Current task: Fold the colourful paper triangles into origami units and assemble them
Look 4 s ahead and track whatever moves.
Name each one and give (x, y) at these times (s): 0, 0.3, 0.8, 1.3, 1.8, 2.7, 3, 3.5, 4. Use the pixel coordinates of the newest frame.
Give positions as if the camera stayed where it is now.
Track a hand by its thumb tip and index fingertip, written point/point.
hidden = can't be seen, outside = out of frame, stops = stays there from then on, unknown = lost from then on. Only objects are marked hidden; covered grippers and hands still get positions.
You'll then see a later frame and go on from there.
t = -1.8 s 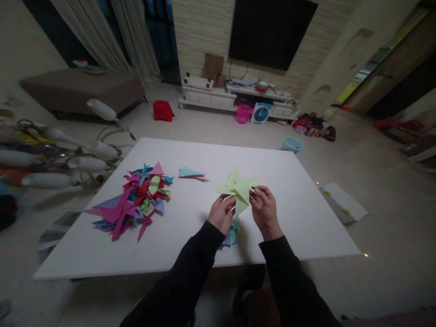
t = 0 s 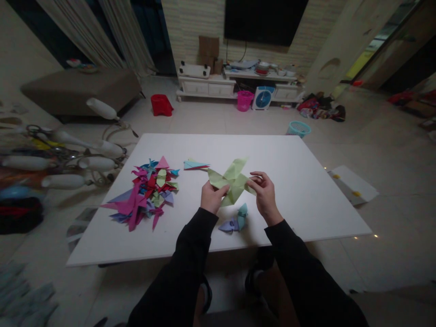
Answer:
light green paper pinwheel: (230, 181) (230, 181) (229, 181) (230, 181) (234, 179) (221, 184) (225, 184) (229, 187) (248, 180)
right hand: (247, 181)/(252, 175) (246, 181)/(249, 180) (244, 182)/(248, 181) (245, 181)/(247, 182) (249, 179)/(251, 179) (242, 191)/(236, 183) (237, 190)/(232, 190) (239, 190)/(232, 189) (252, 181)/(250, 181)

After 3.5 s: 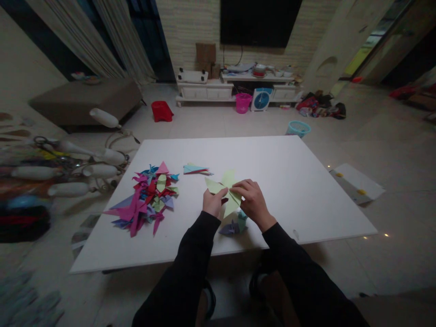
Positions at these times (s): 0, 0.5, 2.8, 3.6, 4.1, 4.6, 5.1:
light green paper pinwheel: (227, 190) (245, 182) (270, 168) stops
magenta paper pinwheel: (134, 212) (134, 212) (134, 212) (174, 172) (219, 184) (216, 177) (229, 184)
left hand: (230, 189)/(223, 185) (227, 183)/(229, 184) (226, 182)/(223, 181) (204, 196)/(207, 197) (198, 185)/(210, 182) (203, 174)/(213, 167) (228, 184)/(233, 179)
right hand: (237, 193)/(230, 192) (249, 183)/(248, 184) (217, 184)/(213, 182) (185, 177)/(176, 170) (241, 199)/(233, 198) (238, 204)/(229, 204) (243, 194)/(235, 187)

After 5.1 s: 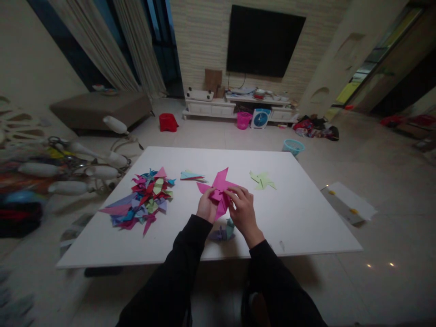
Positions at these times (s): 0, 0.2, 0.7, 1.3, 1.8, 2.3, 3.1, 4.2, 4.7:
magenta paper pinwheel: (220, 191) (216, 192) (215, 188) (217, 192) (220, 189) (220, 188) (258, 190) (261, 177) (275, 177)
left hand: (217, 188)/(222, 184) (216, 190)/(217, 189) (220, 187)/(218, 186) (222, 191)/(220, 190) (224, 189)/(221, 189) (217, 185)/(217, 187) (217, 186)/(232, 190) (208, 183)/(222, 187) (208, 182)/(223, 186)
right hand: (230, 199)/(223, 192) (224, 201)/(219, 194) (221, 198)/(217, 191) (226, 199)/(221, 196) (229, 196)/(224, 192) (225, 195)/(222, 193) (261, 192)/(261, 194) (258, 186)/(255, 181) (266, 181)/(267, 181)

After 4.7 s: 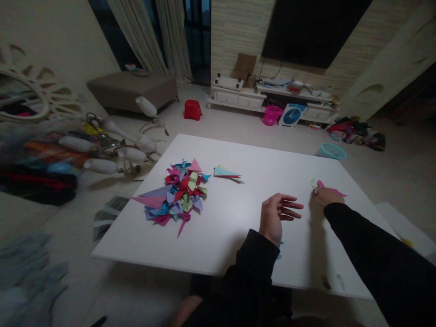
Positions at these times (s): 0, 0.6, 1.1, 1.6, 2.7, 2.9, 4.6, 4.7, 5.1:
small green origami piece: (202, 192) (202, 192) (214, 198) (235, 205) (294, 224) (294, 229) (367, 258) stops
left hand: (280, 193)/(297, 201) (272, 194)/(286, 204) (267, 189)/(281, 198) (251, 186)/(263, 192) (298, 223)/(300, 220) (305, 233)/(310, 230) (288, 218)/(296, 216) (283, 214)/(291, 212) (267, 202)/(272, 201)
right hand: (316, 193)/(314, 192) (221, 206)/(212, 204) (213, 194)/(208, 196) unknown

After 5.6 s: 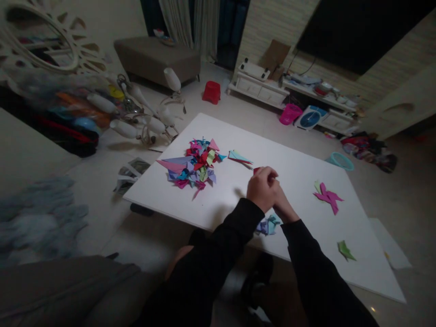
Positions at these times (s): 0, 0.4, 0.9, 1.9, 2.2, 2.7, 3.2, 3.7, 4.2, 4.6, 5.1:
small red origami piece: (257, 171) (275, 179) (282, 181) (292, 183) (296, 184) (299, 187) stops
left hand: (271, 180)/(277, 179) (274, 183)/(273, 175) (282, 185)/(281, 178) (293, 187)/(292, 179) (296, 188)/(295, 181) (303, 187)/(294, 186) (307, 187)/(295, 186) (303, 187)/(293, 188) (302, 183)/(293, 185) (302, 185)/(292, 186) (304, 186)/(294, 187)
right hand: (260, 183)/(256, 179) (277, 192)/(273, 186) (289, 192)/(283, 189) (298, 188)/(300, 187) (302, 188)/(303, 190) (306, 190)/(308, 190) (307, 189)/(308, 189) (306, 191)/(309, 190) (309, 188)/(308, 189) (309, 190)/(308, 190) (306, 190)/(307, 191)

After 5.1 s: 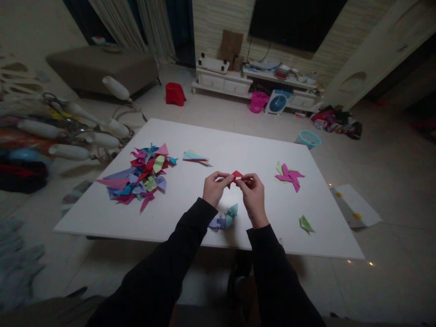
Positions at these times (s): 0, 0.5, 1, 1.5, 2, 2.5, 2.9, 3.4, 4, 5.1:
small red origami piece: (235, 177) (235, 178) (236, 178) (236, 178) (235, 177) (235, 179) (230, 181) (239, 189) (301, 207) (328, 264)
left hand: (235, 176)/(230, 178) (237, 178)/(230, 178) (235, 177)/(231, 179) (235, 177)/(230, 178) (234, 176)/(229, 177) (233, 176)/(228, 180) (230, 179)/(225, 180) (228, 177)/(228, 183) (243, 190)/(242, 189) (227, 201)/(227, 202)
right hand: (238, 179)/(242, 179) (237, 180)/(242, 179) (238, 181)/(244, 179) (239, 180)/(244, 180) (238, 180)/(243, 179) (237, 181)/(242, 181) (235, 181)/(238, 181) (243, 186)/(246, 185) (305, 208)/(301, 206) (236, 216)/(236, 208)

